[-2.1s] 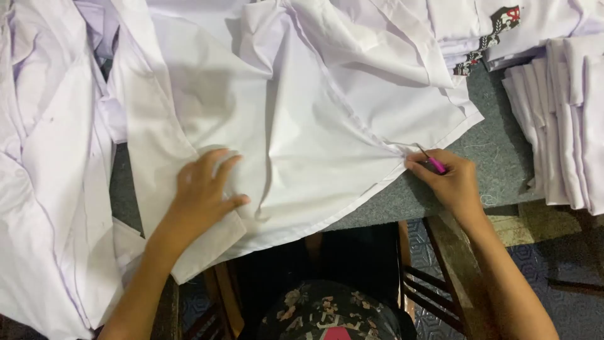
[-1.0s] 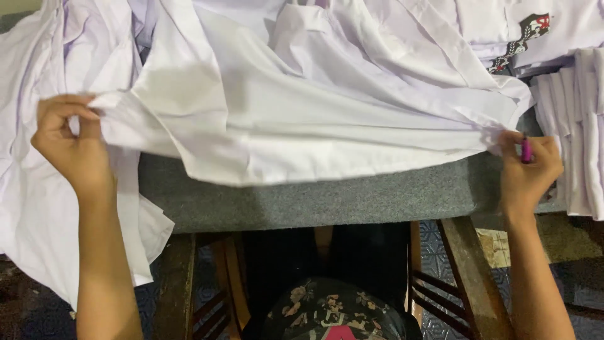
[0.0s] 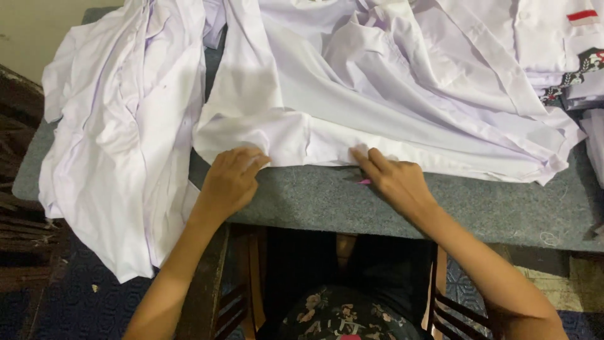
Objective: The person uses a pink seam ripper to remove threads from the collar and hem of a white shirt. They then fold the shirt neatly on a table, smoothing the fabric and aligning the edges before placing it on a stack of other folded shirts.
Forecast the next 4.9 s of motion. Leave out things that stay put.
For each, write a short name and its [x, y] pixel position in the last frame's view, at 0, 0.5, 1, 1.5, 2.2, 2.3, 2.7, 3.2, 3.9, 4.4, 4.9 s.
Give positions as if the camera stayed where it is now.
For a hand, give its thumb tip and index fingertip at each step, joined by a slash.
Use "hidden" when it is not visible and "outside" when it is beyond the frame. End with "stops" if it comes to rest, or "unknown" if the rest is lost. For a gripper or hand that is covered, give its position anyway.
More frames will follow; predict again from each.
white short-sleeved shirt: [363, 85] [364, 88] [365, 90] [365, 83] [357, 93] [358, 93] [357, 94] [357, 95] [358, 96] [359, 97] [357, 101]
pink thread snips (seam ripper): [364, 180] [401, 168] [408, 165] [410, 161] [349, 196] [352, 202] [349, 185] [345, 174] [342, 169] [343, 168] [366, 165]
left hand: [252, 171]/[265, 160] [244, 167]/[245, 171] [198, 158]/[205, 153] [304, 174]/[314, 164] [320, 164]/[319, 160] [320, 164]/[317, 159] [318, 161]/[315, 159] [315, 159]/[314, 158] [315, 161]/[311, 167] [317, 183]/[313, 189] [287, 164]/[283, 165]
right hand: [368, 171]/[354, 154] [385, 170]/[386, 177] [394, 170]/[400, 184] [391, 164]/[400, 162] [343, 189]/[337, 177] [342, 200]/[335, 185] [333, 198]/[343, 172] [338, 178]/[340, 166] [337, 173]/[335, 161] [337, 172]/[335, 161] [363, 166]/[357, 157]

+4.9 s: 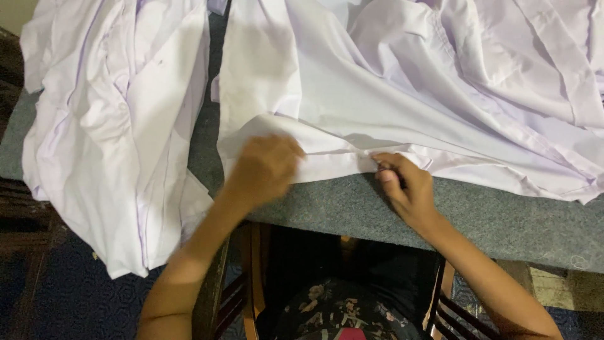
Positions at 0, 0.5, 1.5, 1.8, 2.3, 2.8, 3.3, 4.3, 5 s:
white short-sleeved shirt: [382, 93] [390, 86] [397, 83] [398, 83] [401, 93] [412, 99] [397, 96] [391, 88] [389, 90]
pink thread snips (seam ripper): [385, 167] [482, 150] [524, 175] [523, 171] [525, 207] [520, 213] [503, 209] [596, 200] [600, 221]
left hand: [296, 160]/[292, 161] [237, 159]/[232, 158] [177, 110]/[182, 118] [182, 110]/[184, 116] [335, 159]/[347, 149] [454, 209]/[449, 205] [376, 154]/[372, 162] [274, 68]/[271, 86] [363, 151]/[359, 156]
right hand: [382, 169]/[376, 157] [460, 143]/[456, 142] [491, 175]/[480, 170] [488, 177]/[483, 174] [492, 205]/[477, 210] [485, 207]/[476, 220] [477, 225]/[465, 208] [557, 213]/[553, 192] [560, 223]/[547, 225]

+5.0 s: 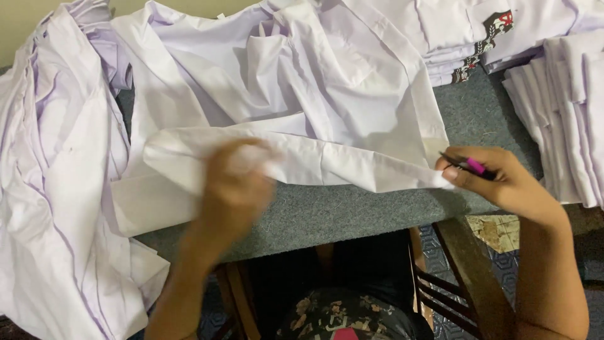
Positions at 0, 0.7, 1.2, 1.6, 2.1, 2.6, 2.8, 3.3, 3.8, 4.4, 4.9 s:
white short-sleeved shirt: [278, 111] [276, 112] [271, 112] [276, 112] [275, 113] [274, 113] [284, 107] [283, 117] [273, 161] [298, 163] [303, 156]
pink thread snips (seam ripper): [470, 165] [455, 177] [432, 159] [556, 174] [483, 179] [535, 131] [559, 117] [583, 153] hidden hidden [413, 164]
left hand: [265, 170]/[262, 177] [391, 186]/[392, 168] [394, 177]/[379, 146] [386, 176]/[370, 150] [388, 171]/[379, 151] [235, 172]/[227, 140] [162, 196]/[128, 174] [143, 214]/[125, 195] outside [23, 323]/[32, 291] [179, 217]/[157, 207]
right hand: [444, 177]/[438, 182] [422, 183]/[412, 153] [416, 175]/[408, 169] [518, 156]/[514, 151] [456, 165]/[458, 169] [514, 114]/[501, 143] [544, 98]/[529, 121] [595, 133]/[592, 126] [579, 160]/[563, 166] unknown

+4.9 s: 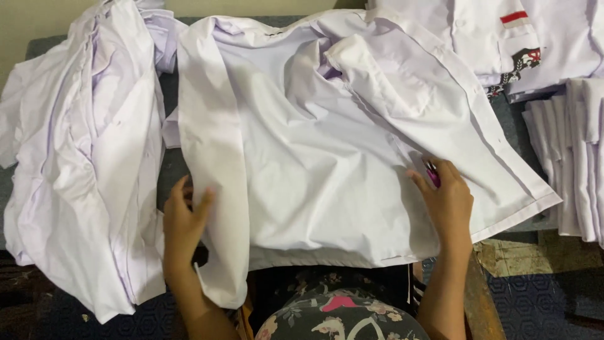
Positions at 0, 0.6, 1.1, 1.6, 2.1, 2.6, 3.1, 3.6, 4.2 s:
white short-sleeved shirt: [330, 151] [313, 165] [314, 160] [309, 158] [313, 160] [319, 160] [328, 155] stops
pink thread snips (seam ripper): [431, 172] [509, 205] [533, 189] [358, 195] [316, 226] [339, 125] [339, 75] [336, 99] [336, 99]
left hand: [211, 191]/[189, 180] [131, 206]/[139, 198] [131, 219]/[136, 206] [109, 238]/[113, 225] [108, 215]/[79, 213] [277, 103]/[283, 88] [293, 74]/[294, 67] [302, 82]/[298, 78] [246, 50]/[245, 49]
right hand: [409, 173]/[426, 163] [491, 203]/[493, 203] [521, 184]/[525, 189] [342, 209]/[343, 183] [309, 237]/[310, 221] [326, 131]/[325, 122] [329, 79]/[333, 72] [338, 105]/[336, 96] [339, 107]/[337, 97]

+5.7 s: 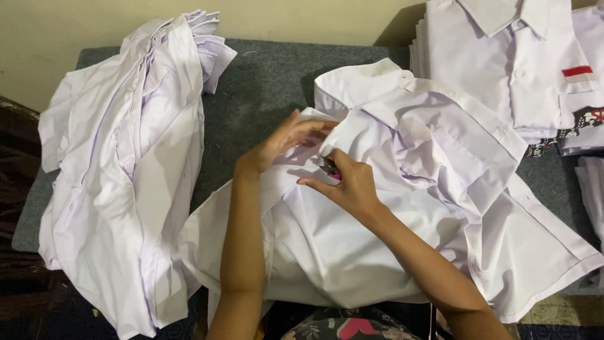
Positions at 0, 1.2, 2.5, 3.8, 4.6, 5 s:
white short-sleeved shirt: [377, 198] [389, 205] [420, 190] [417, 197] [425, 192] [426, 190]
pink thread snips (seam ripper): [331, 170] [370, 158] [487, 152] [568, 139] [461, 95] [461, 98]
left hand: [294, 108]/[335, 125] [327, 140]/[325, 126] [406, 153]/[402, 108] [420, 145]/[427, 117] [438, 146]/[411, 105] [410, 150]/[395, 113]
right hand: [304, 179]/[332, 168] [346, 140]/[345, 139] [410, 159]/[440, 125] [538, 138]/[543, 151] [431, 102]/[435, 118] [429, 105]/[473, 121]

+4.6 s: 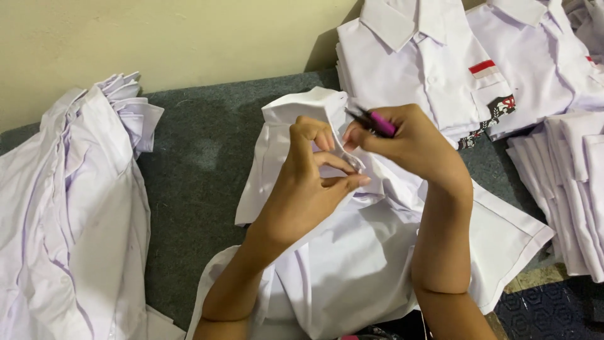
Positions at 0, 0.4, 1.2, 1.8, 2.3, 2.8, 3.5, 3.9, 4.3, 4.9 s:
white short-sleeved shirt: [363, 227] [363, 225] [355, 215] [369, 218] [371, 209] [371, 210] [368, 209] [365, 218] [363, 221] [378, 239]
pink thread snips (seam ripper): [376, 123] [374, 129] [388, 95] [379, 72] [372, 77] [374, 82] [368, 89] [420, 112] [435, 130] [416, 166]
left hand: [363, 179]/[323, 151] [341, 186]/[314, 157] [295, 274]/[270, 215] outside/[360, 297] outside outside [269, 248]/[271, 235] [230, 204]/[240, 196] [196, 242]/[213, 205] [201, 232]/[255, 252]
right hand: [350, 134]/[359, 148] [347, 139]/[390, 148] [361, 109]/[364, 114] [360, 79]/[365, 85] [358, 87]/[369, 94] [357, 83]/[368, 94] [344, 98]/[355, 100] [399, 137]/[427, 130] [417, 162]/[435, 149] [407, 199]/[426, 178]

